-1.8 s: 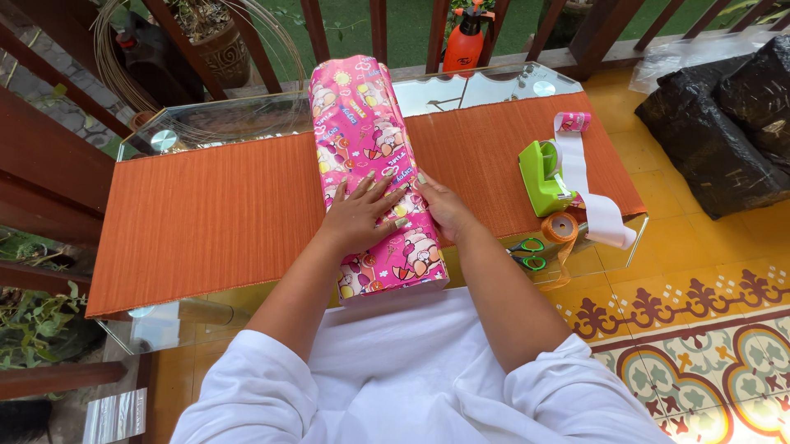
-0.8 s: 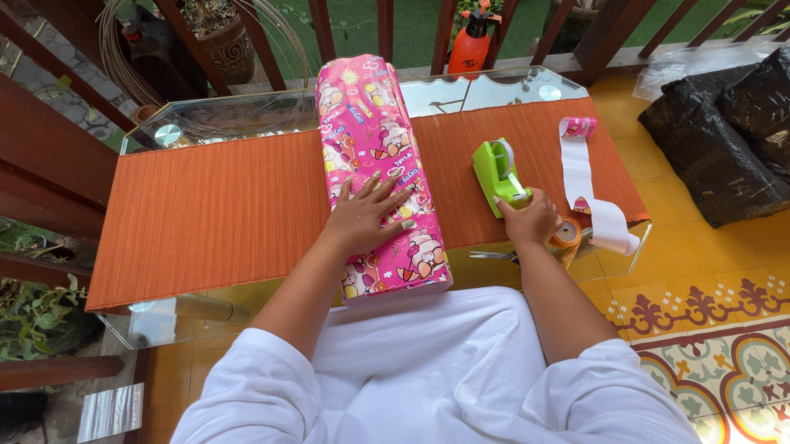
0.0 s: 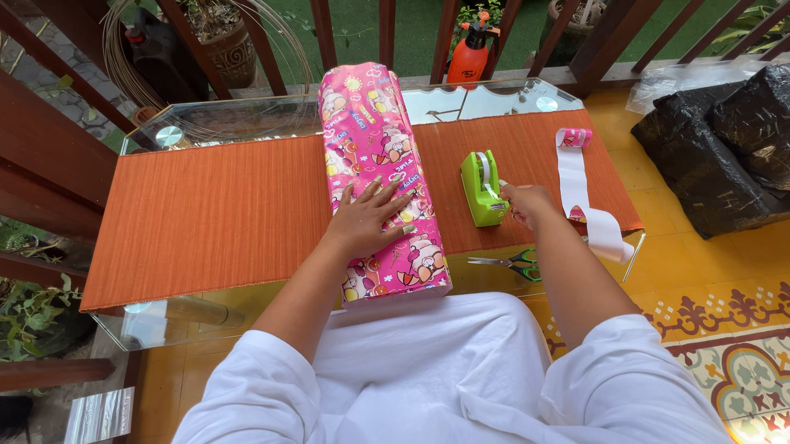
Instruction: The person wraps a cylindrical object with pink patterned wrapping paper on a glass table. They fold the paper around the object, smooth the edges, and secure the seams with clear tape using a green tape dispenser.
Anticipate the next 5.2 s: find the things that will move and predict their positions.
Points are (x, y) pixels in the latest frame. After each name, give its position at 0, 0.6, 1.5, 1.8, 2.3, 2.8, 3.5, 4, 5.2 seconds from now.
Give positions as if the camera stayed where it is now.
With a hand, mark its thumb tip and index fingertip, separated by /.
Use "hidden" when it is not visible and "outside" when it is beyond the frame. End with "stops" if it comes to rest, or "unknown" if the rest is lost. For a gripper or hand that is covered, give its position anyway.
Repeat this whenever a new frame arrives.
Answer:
left hand: (410, 231)/(410, 196) (411, 230)/(411, 195) (411, 230)/(411, 195) (411, 230)/(411, 195) (411, 229)/(413, 195) (424, 228)/(432, 206) (461, 203)/(468, 191) (484, 204)/(476, 155) (475, 204)/(473, 167)
right hand: (501, 190)/(505, 197) (499, 196)/(501, 200) (493, 200)/(496, 202) (489, 204)/(490, 205) (488, 206)/(487, 205) (482, 204)/(481, 204) (491, 200)/(481, 201) (489, 213)/(478, 202) (482, 210)/(479, 200)

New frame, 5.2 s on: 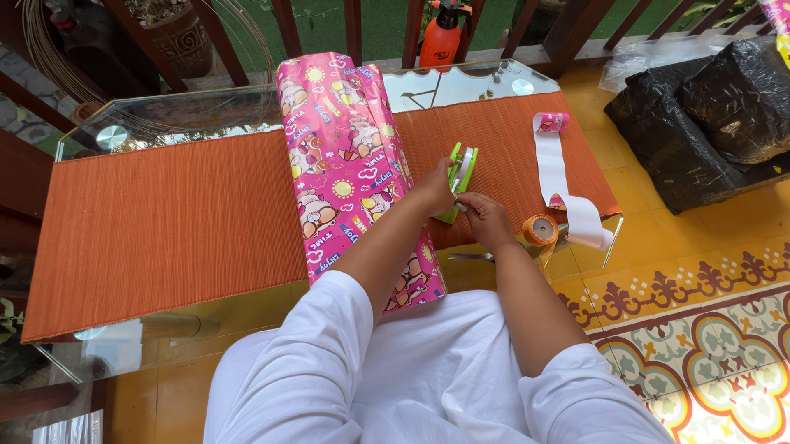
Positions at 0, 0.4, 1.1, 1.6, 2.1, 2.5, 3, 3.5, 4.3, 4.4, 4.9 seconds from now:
left hand: (452, 200)/(449, 161) (447, 190)/(447, 150) (449, 191)/(448, 151) (451, 191)/(449, 150) (457, 198)/(459, 156) (461, 192)/(456, 157) (461, 190)/(460, 157) (460, 200)/(455, 153) (469, 192)/(446, 154) (469, 195)/(444, 155) (453, 192)/(444, 148)
right hand: (460, 206)/(457, 197) (462, 205)/(464, 200) (448, 207)/(449, 205) (435, 229)/(463, 188) (428, 211)/(470, 183) (445, 213)/(480, 183) (463, 207)/(464, 205) (458, 213)/(459, 215) (460, 213)/(464, 218) (460, 212)/(460, 219) (458, 211)/(457, 219)

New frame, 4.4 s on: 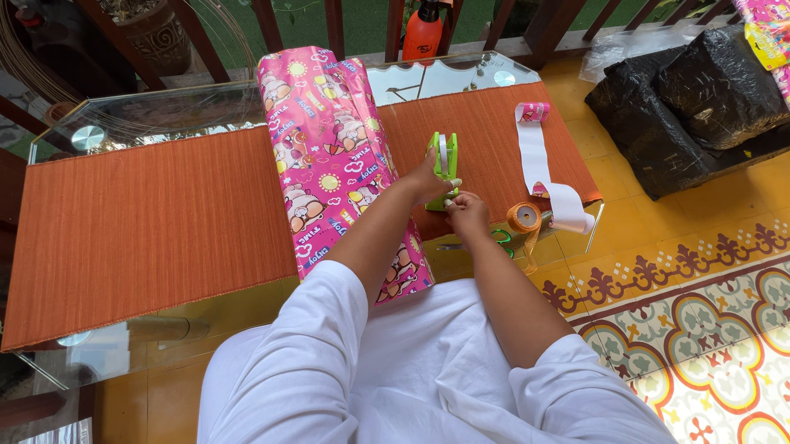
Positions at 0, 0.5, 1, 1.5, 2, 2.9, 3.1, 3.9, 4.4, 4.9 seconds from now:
left hand: (455, 186)/(429, 146) (440, 183)/(429, 140) (436, 180)/(435, 136) (439, 179)/(426, 132) (440, 182)/(425, 136) (438, 150)/(416, 142) (437, 146)/(422, 145) (435, 157)/(439, 135) (435, 177)/(443, 145) (436, 170)/(446, 141)
right hand: (447, 204)/(448, 210) (445, 203)/(444, 210) (444, 205)/(444, 201) (453, 217)/(456, 218) (468, 205)/(467, 205) (464, 178)/(456, 186) (451, 173)/(448, 180) (450, 177)/(452, 178) (452, 178)/(453, 182) (456, 189)/(456, 191)

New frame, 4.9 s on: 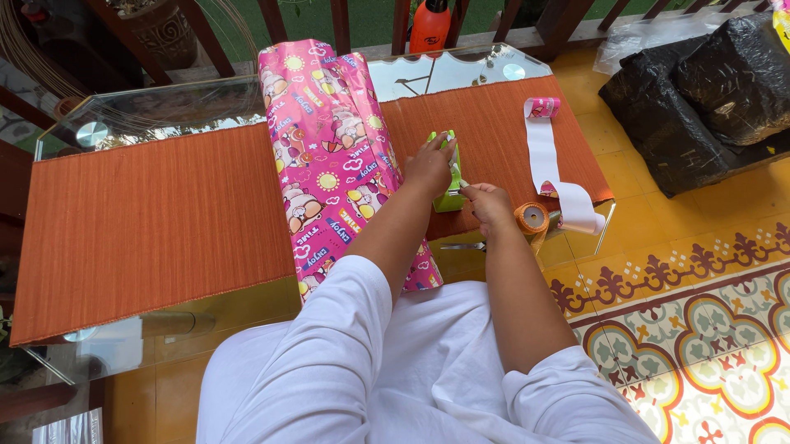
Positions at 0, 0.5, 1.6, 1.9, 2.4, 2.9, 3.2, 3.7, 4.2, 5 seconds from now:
left hand: (442, 169)/(453, 139) (442, 164)/(453, 144) (448, 162)/(454, 146) (448, 160)/(454, 143) (446, 162)/(458, 149) (447, 154)/(459, 143) (439, 159)/(459, 145) (437, 160)/(459, 145) stops
right hand: (462, 188)/(463, 190) (463, 185)/(463, 188) (462, 200)/(462, 203) (463, 201)/(466, 205) (459, 199)/(461, 201) (463, 195)/(463, 204) (458, 197)/(462, 207) (458, 204)/(459, 208) (459, 202)/(463, 211) (489, 181)/(486, 183)

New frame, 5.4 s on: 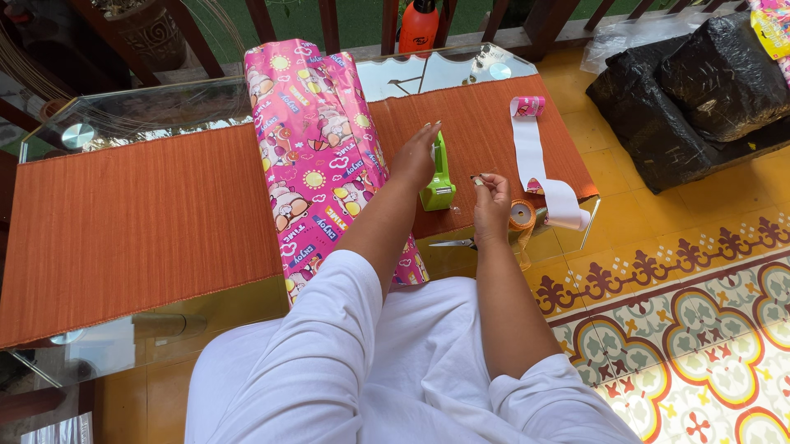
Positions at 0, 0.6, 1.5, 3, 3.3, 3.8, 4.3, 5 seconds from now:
piece of clear tape: (476, 179) (469, 153) (414, 159) (401, 129) (400, 126) (395, 127) hidden hidden
left hand: (427, 149)/(438, 123) (416, 131)/(415, 99) (354, 153)/(333, 111) (355, 233)/(330, 178) (355, 229)/(330, 179) (335, 178)/(312, 177) (336, 167)/(282, 135) (224, 172)/(249, 157)
right hand: (478, 182)/(482, 177) (435, 184)/(464, 155) (397, 197)/(414, 164) (378, 186)/(400, 131) (369, 188)/(396, 129) (359, 184)/(393, 132) (346, 186)/(338, 143) (352, 167)/(381, 131)

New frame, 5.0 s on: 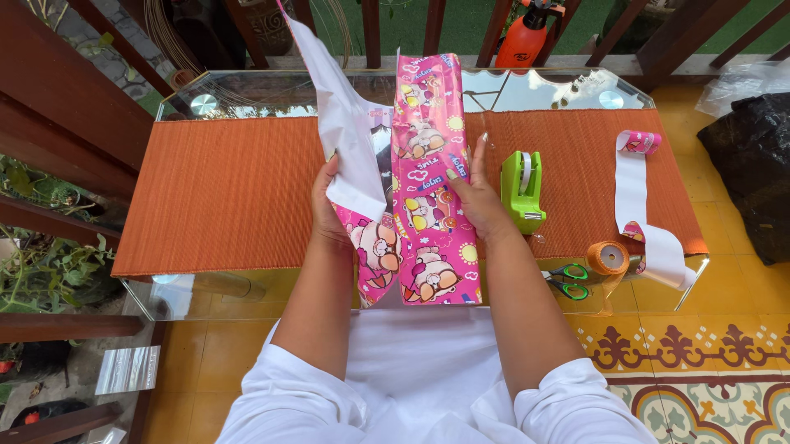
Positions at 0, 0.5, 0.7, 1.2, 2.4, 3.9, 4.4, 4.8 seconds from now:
pink patterned wrapping paper around a gift: (405, 176) (404, 173) (402, 174) (400, 174) (403, 180) (422, 187) (423, 180) (422, 179)
left hand: (335, 158)/(357, 147) (337, 152)/(362, 144) (333, 149)/(357, 140) (328, 152)/(352, 141) (331, 155)/(356, 141) (382, 116)/(385, 102) (389, 63)/(403, 55) (406, 76)/(407, 53)
right hand: (450, 174)/(485, 143) (444, 183)/(484, 125) (418, 199)/(459, 132) (415, 189)/(431, 127) (407, 205)/(411, 133) (417, 204)/(425, 148) (435, 190)/(438, 130) (434, 209)/(429, 166)

